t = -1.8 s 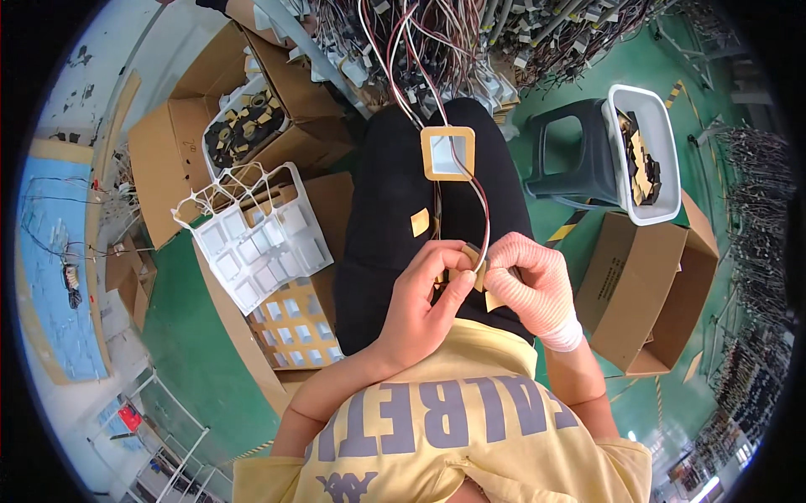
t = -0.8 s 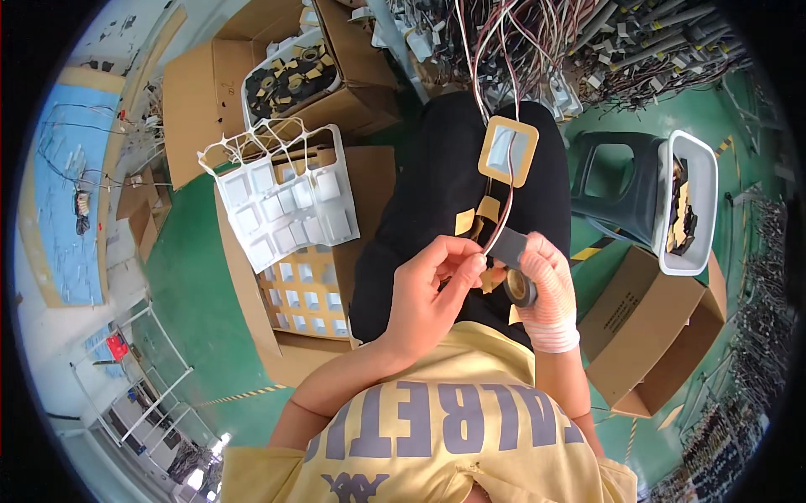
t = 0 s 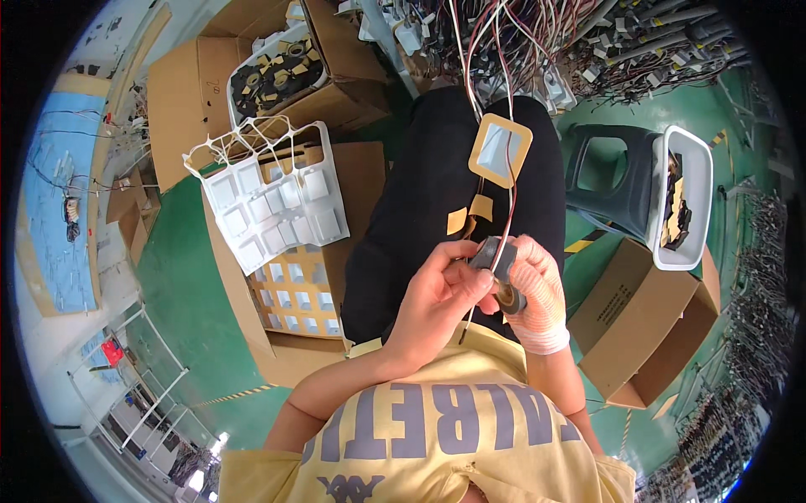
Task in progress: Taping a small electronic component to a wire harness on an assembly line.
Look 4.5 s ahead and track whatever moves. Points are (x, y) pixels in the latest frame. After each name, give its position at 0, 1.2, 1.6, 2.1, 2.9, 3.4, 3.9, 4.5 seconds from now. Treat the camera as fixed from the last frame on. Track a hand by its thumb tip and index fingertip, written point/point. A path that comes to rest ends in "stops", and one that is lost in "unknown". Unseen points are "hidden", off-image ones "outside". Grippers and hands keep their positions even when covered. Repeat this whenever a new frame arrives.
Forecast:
white square cap with yellow rim: (500, 151) (503, 159) (513, 200) (522, 288) (495, 365) (504, 370) (497, 366) (504, 362)
gray tape roll: (509, 297) (520, 315) (551, 397) hidden hidden (555, 349) (553, 358) hidden
red, white and black wire branch: (509, 220) (532, 226) (557, 296) (536, 223) (558, 257) (581, 250) (567, 245) (585, 261)
dark foam pad: (494, 257) (517, 278) (555, 362) (524, 308) (493, 364) (515, 353) (512, 344) hidden
left hand: (481, 273)/(477, 256) (478, 272)/(476, 264) (484, 136)/(554, 163) (513, 258)/(526, 257) (460, 320)/(525, 349) (474, 356)/(522, 350) (450, 311)/(523, 353) (469, 357)/(516, 342)
right hand: (515, 264)/(507, 264) (522, 278)/(501, 281) (576, 365)/(527, 369) (522, 318)/(531, 319) (540, 324)/(536, 333) (559, 313)/(551, 324) (554, 324)/(541, 328) (526, 337)/(525, 343)

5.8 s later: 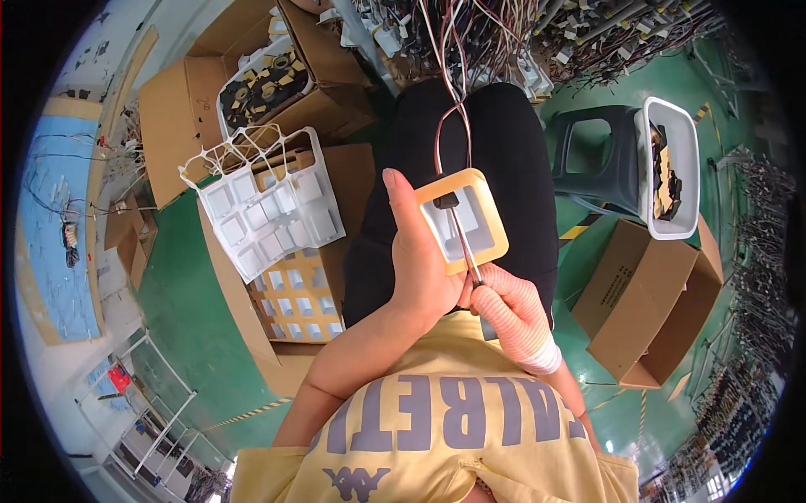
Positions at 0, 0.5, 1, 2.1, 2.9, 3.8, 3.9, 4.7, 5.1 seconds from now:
white square cap with yellow rim: (461, 220) (443, 231) (490, 264) (482, 282) (488, 313) (481, 291) (482, 291) (483, 308) (468, 291)
gray tape roll: (486, 324) (543, 293) (539, 290) (538, 270) hidden (530, 293) (531, 292) (495, 258) (479, 241)
red, white and black wire branch: (463, 245) (445, 158) (496, 186) (511, 196) (551, 203) (519, 190) (519, 190) (545, 199) (509, 180)
dark foam pad: (445, 201) (441, 211) hidden (498, 264) hidden hidden hidden hidden hidden
left hand: (373, 181)/(463, 188) (465, 235)/(446, 180) (524, 281)/(520, 260) (503, 303)/(487, 250) (495, 308)/(492, 270) (488, 309)/(469, 271) (485, 308)/(470, 271) (489, 321)/(473, 285) (491, 303)/(456, 271)
right hand: (472, 295)/(464, 307) (576, 247)/(510, 211) (593, 269)/(522, 214) (532, 277)/(534, 274) (519, 320)/(493, 297) (538, 309)/(514, 283) (539, 293)/(513, 283) (501, 294)/(504, 254) (532, 292)/(508, 262)

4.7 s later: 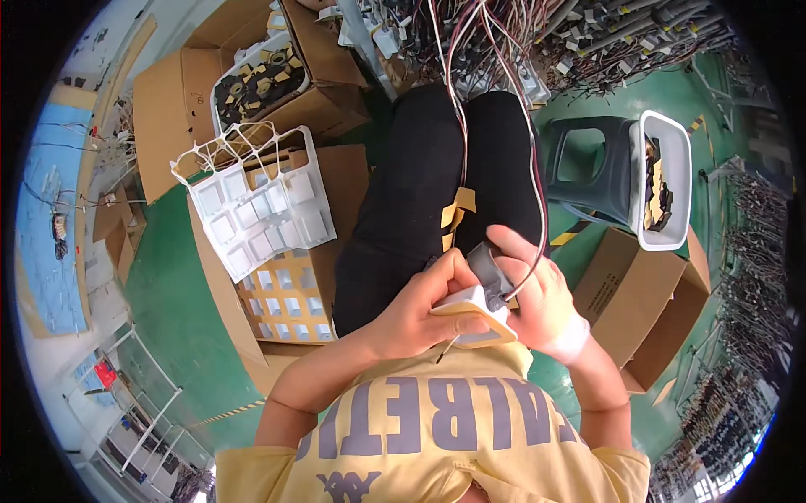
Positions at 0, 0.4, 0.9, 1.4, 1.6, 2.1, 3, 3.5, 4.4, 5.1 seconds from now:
white square cap with yellow rim: (476, 317) (462, 299) (458, 294) (453, 296) (459, 297) (441, 316) (445, 291) (447, 263) (608, 294) hidden
gray tape roll: (489, 267) (476, 253) (531, 292) (511, 286) (487, 236) (493, 275) (470, 235) hidden hidden hidden
red, white and black wire branch: (542, 211) (507, 191) (509, 207) (523, 199) (478, 174) (527, 207) (510, 189) (530, 177) (578, 164) hidden
red, white and black wire branch with black tips: (465, 157) (465, 157) (465, 157) (465, 157) (465, 157) (465, 157) (465, 157) (465, 157) (465, 157) (464, 122)
left hand: (483, 330)/(467, 293) (484, 311)/(451, 280) (480, 312)/(471, 268) (478, 307)/(470, 273) (472, 301)/(470, 262) (459, 294)/(479, 297) (473, 292)/(471, 273) (464, 254)/(460, 244) (498, 193)/(506, 173) (464, 120)/(464, 108)
right hand: (492, 302)/(498, 263) (527, 304)/(505, 274) (524, 312)/(537, 295) (499, 296)/(514, 276) (543, 263)/(517, 226) (482, 326)/(471, 247) (477, 272)/(490, 206) (489, 258)/(487, 253) (607, 258)/(591, 250) (476, 161)/(467, 159)

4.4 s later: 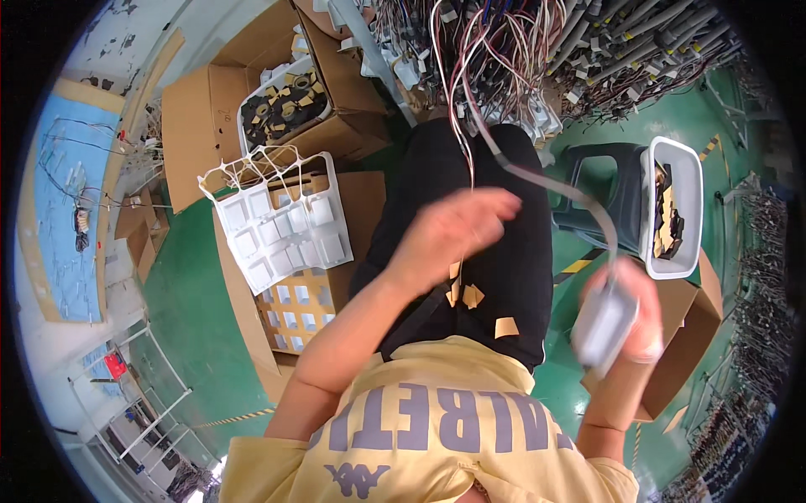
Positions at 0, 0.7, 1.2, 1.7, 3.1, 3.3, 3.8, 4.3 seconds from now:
white square cap with yellow rim and tail strip: hidden hidden hidden hidden (189, 273) (143, 330) (401, 265) (420, 273)
red, white and black wire branch with black tips: (470, 170) (465, 164) (542, 201) (438, 278) (331, 205) (326, 202) (396, 159) (532, 269)
white molded sheet of caps: (281, 225) (281, 225) (281, 225) (281, 225) (282, 249) (297, 241) (297, 234) (297, 234)
left hand: (501, 228)/(512, 208) (471, 158)/(473, 145) (492, 235)/(508, 215) (462, 295)/(470, 280) (180, 287)/(188, 275) (149, 342)/(147, 318) (416, 287)/(409, 232) (357, 305)/(424, 215)
right hand: (606, 292)/(591, 283) (483, 196)/(476, 193) (577, 170)/(550, 182) (476, 277)/(465, 273) (316, 249)/(323, 250) (312, 247)/(318, 248) (503, 257)/(502, 274) (510, 309)/(505, 307)

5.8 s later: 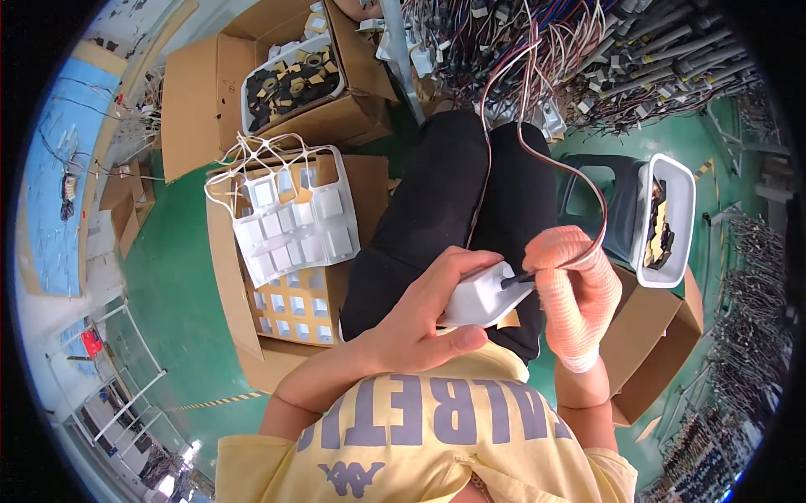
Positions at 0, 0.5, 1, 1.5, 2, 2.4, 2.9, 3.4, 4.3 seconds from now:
white square cap with yellow rim and tail strip: (486, 297) (478, 295) (480, 313) (481, 312) (487, 242) (477, 230) (409, 217) (481, 189) (490, 192)
red, white and black wire branch with black tips: (602, 220) (598, 223) (568, 226) (500, 225) (447, 188) (451, 181) (477, 213) (510, 226) (505, 232)
left hand: (487, 342)/(493, 257) (489, 351)/(479, 254) (492, 361)/(491, 268) (474, 287)/(505, 281) (469, 258)/(487, 226) (460, 237)/(469, 198) (414, 250)/(418, 238) (467, 287)/(470, 279) (452, 285)/(450, 282)
right hand: (539, 275)/(540, 274) (521, 291)/(531, 286) (514, 296)/(524, 293) (516, 263)/(496, 254) (497, 269)/(503, 247) (478, 279)/(483, 275) (500, 271)/(484, 292) (476, 274)/(471, 268) (481, 256)/(474, 263)

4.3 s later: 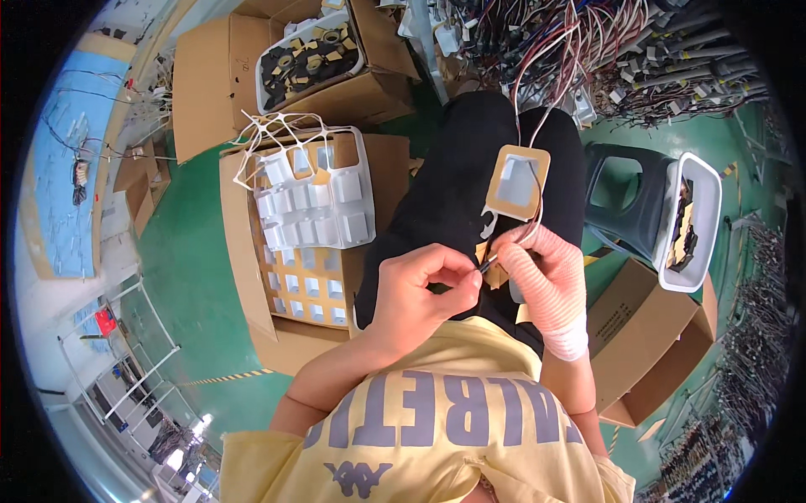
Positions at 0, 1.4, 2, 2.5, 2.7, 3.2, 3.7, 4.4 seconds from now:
white square cap with yellow rim and tail strip: (518, 182) (520, 184) (526, 193) (551, 195) (568, 194) (547, 165) (529, 149) (531, 146)
gray tape roll: (516, 289) (515, 286) (515, 296) (545, 287) (536, 285) (537, 224) hidden hidden
red, white and black wire branch with black tips: (531, 226) (527, 231) (535, 238) (521, 263) (529, 251) (494, 222) (480, 196) (504, 204)
left hand: (472, 280)/(471, 276) (418, 202)/(519, 199) (482, 295)/(510, 211) (454, 303)/(499, 235) (477, 271)/(486, 225) (460, 272)/(462, 277) (462, 238)/(455, 242) (508, 244)/(511, 215)
right hand: (505, 251)/(498, 257) (505, 245)/(499, 256) (514, 250)/(508, 260) (543, 236)/(533, 250) (533, 240)/(528, 248) (535, 182)/(519, 195) (693, 204)/(692, 203) (683, 216)/(679, 221)

